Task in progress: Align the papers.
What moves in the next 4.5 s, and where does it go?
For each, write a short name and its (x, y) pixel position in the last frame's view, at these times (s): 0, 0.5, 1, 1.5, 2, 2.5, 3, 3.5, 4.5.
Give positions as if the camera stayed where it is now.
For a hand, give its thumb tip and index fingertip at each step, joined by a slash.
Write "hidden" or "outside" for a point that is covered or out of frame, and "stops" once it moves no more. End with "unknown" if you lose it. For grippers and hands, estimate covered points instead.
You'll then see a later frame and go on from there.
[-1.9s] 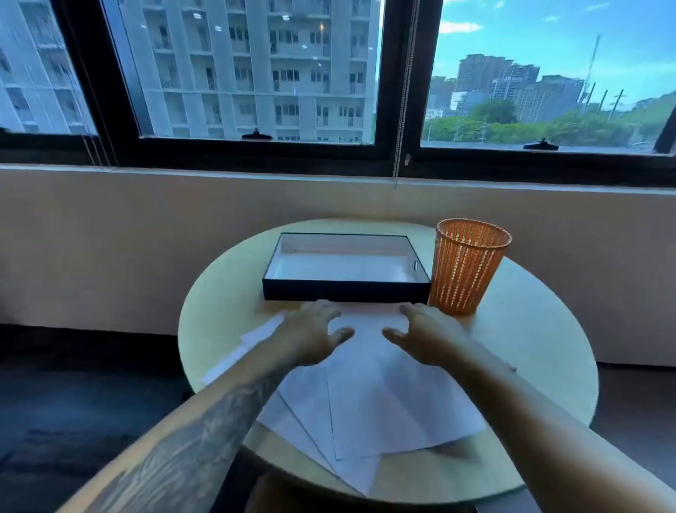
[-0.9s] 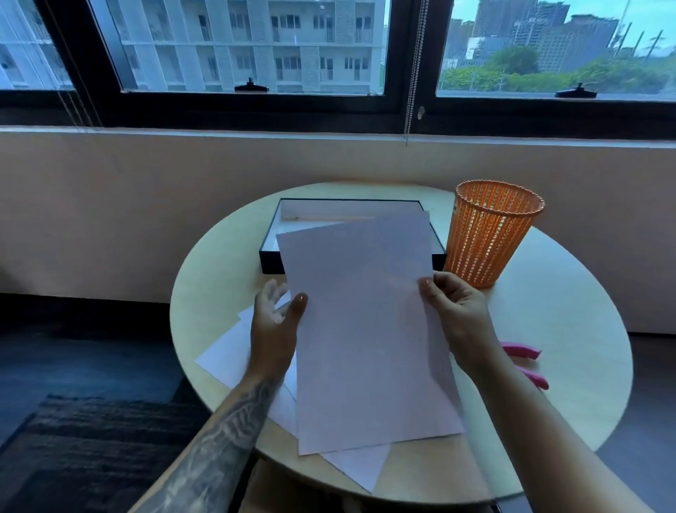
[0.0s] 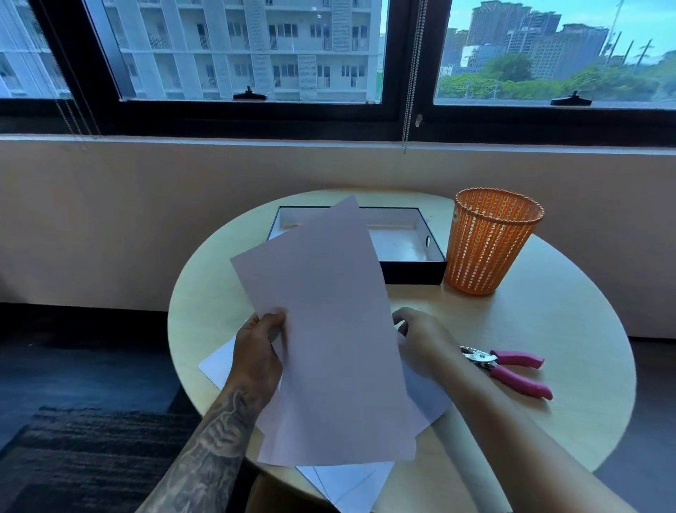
white paper sheet: (325, 330) (322, 316) (313, 318) (334, 312) (349, 242) (366, 258) hidden hidden hidden
white paper sheet: (412, 397) (394, 290) (460, 191) (372, 295) (399, 224) (382, 259) (374, 243) (360, 245) (252, 261)
white paper sheets: (333, 474) (333, 474) (333, 474) (333, 474) (333, 474) (333, 474) (333, 474) (333, 474) (355, 387)
left hand: (283, 315)/(286, 308) (271, 306)/(276, 301) (270, 305)/(265, 306) (292, 272)/(307, 266) (318, 225)/(312, 217) (312, 265)/(312, 250) (316, 250)/(321, 243) (304, 260)/(309, 256) (216, 280)/(218, 273)
right hand: (381, 337)/(389, 328) (427, 295)/(425, 301) (506, 219)/(500, 212) (421, 284)/(412, 279) (449, 241)/(436, 248) (425, 270)/(426, 258) (413, 261)/(418, 245) (406, 273)/(404, 251) (386, 335)/(393, 318)

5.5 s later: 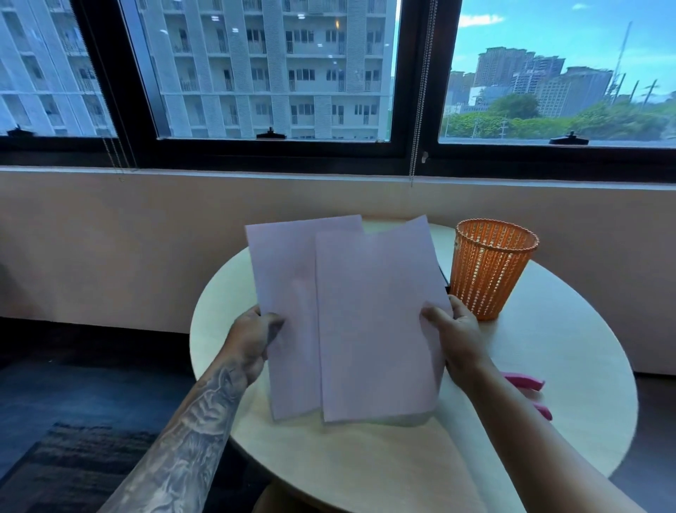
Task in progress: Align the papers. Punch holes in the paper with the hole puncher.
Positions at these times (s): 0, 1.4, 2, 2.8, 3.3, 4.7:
white paper sheets: (378, 323) (348, 252) (357, 277) (355, 303) (362, 295) (349, 286)
left hand: (284, 318)/(291, 308) (320, 297)/(322, 288) (277, 269)/(283, 257) (283, 308)/(284, 310) (282, 292)/(286, 296) (364, 332)/(360, 324)
right hand: (423, 307)/(424, 296) (391, 316)/(395, 303) (433, 284)/(429, 273) (423, 321)/(422, 308) (413, 328)/(412, 333) (387, 333)/(381, 333)

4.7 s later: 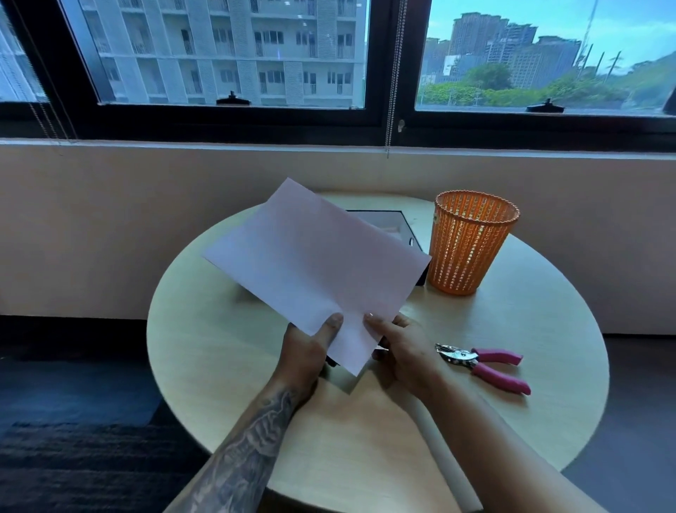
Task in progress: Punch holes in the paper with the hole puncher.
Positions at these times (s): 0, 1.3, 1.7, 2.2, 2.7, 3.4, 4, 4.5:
white paper sheets: (319, 270) (305, 289) (303, 291) (303, 291) (302, 290) (301, 286) (293, 273) (276, 259)
pink-handled hole puncher: (480, 364) (421, 341) (415, 357) (405, 373) (400, 376) (399, 376) (398, 373) (386, 356)
left hand: (340, 316)/(335, 307) (332, 311)/(330, 311) (330, 311)/(329, 310) (331, 311)/(332, 316) (332, 311)/(333, 320) (333, 312)/(333, 319) (336, 314)/(334, 309) (329, 305)/(327, 306)
right hand: (364, 316)/(358, 316) (415, 342)/(417, 350) (415, 335)/(389, 377) (386, 356)/(401, 391) (377, 359)/(397, 393) (372, 360)/(401, 394) (367, 362)/(403, 387) (360, 348)/(397, 371)

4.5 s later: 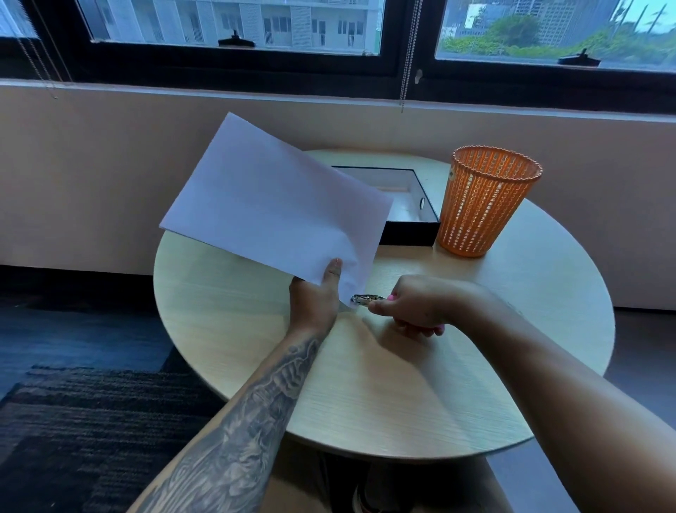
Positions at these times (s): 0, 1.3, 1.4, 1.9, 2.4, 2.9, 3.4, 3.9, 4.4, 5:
white paper sheets: (283, 209) (293, 237) (297, 240) (334, 248) (347, 219) (311, 218) (304, 217) (306, 221) (306, 221) (308, 213)
pink-handled hole puncher: (393, 310) (423, 299) (416, 296) (423, 300) (430, 304) (425, 301) (420, 299) (394, 302) (388, 302) (384, 303)
left hand: (337, 259)/(335, 260) (329, 262)/(323, 260) (331, 263)/(324, 258) (334, 258)/(342, 256) (361, 260)/(369, 295) (339, 260)/(352, 280) (337, 260)/(349, 279) (337, 262)/(347, 281) (338, 264)/(345, 280) (340, 262)/(349, 273)
right hand: (367, 303)/(403, 327) (409, 299)/(432, 295) (405, 288)/(426, 282) (380, 272)/(386, 275) (365, 261)/(360, 279) (396, 278)/(414, 276) (410, 286)/(410, 300) (389, 284)/(374, 315) (374, 278)/(374, 316) (366, 278)/(374, 317)

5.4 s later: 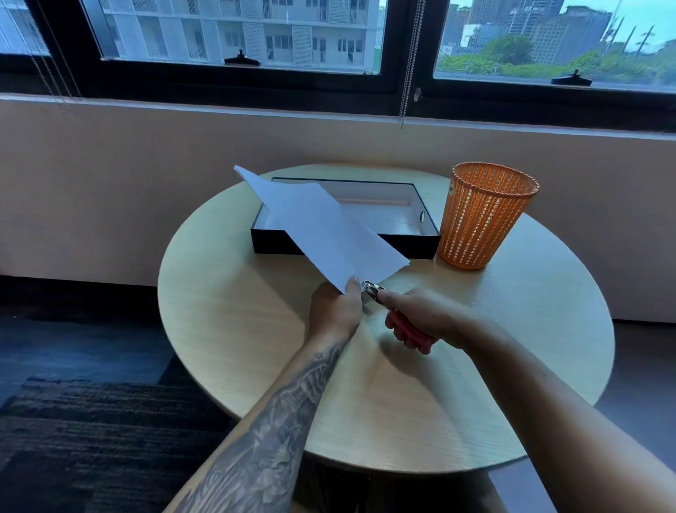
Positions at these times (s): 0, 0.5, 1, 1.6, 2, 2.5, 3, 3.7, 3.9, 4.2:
white paper sheets: (325, 231) (338, 225) (329, 224) (324, 239) (327, 242) (327, 247) (323, 246) (313, 244) stops
pink-handled hole puncher: (397, 316) (399, 316) (411, 310) (424, 311) (424, 323) (424, 323) (424, 323) (432, 306) (431, 308) (416, 305)
left hand: (352, 275)/(361, 289) (355, 276)/(359, 293) (353, 274)/(356, 284) (348, 275)/(349, 296) (351, 277)/(350, 289) (344, 273)/(353, 294) (376, 267)/(387, 288) (367, 269)/(376, 291) (365, 266)/(376, 286) (369, 263)/(380, 285)
right hand: (377, 290)/(390, 326) (376, 290)/(391, 326) (391, 282)/(398, 318) (404, 311)/(427, 305) (406, 258)/(403, 276) (406, 272)/(405, 271) (397, 273)/(397, 272) (423, 306)/(432, 315) (428, 296)/(416, 312) (415, 288)/(401, 319)

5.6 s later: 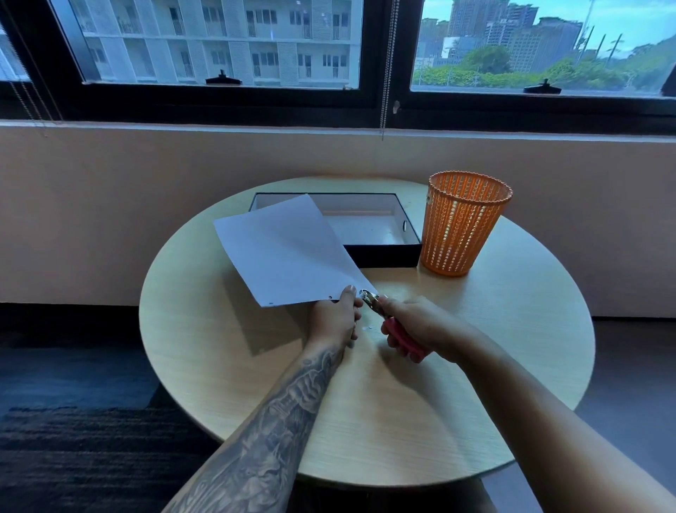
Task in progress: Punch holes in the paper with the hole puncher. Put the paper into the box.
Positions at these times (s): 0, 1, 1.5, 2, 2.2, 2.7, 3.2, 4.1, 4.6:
white paper sheets: (288, 252) (289, 260) (307, 269) (343, 228) (347, 207) (343, 165) (330, 194) (335, 180) (326, 212)
pink-handled hole puncher: (392, 323) (419, 304) (424, 325) stops
left hand: (351, 286)/(364, 308) (347, 285)/(358, 307) (361, 296)/(369, 320) (287, 266)/(330, 273) (256, 219)/(295, 230) (290, 184)/(294, 178) (285, 197)/(293, 200) (242, 194)/(249, 166) (274, 212)/(273, 203)
right hand: (379, 293)/(384, 331) (416, 299)/(419, 319) (380, 256)/(384, 270) (392, 254)/(384, 239) (397, 231)/(390, 218) (388, 187)/(385, 176) (378, 202)/(382, 189) (402, 197)/(397, 186) (375, 205)/(373, 207)

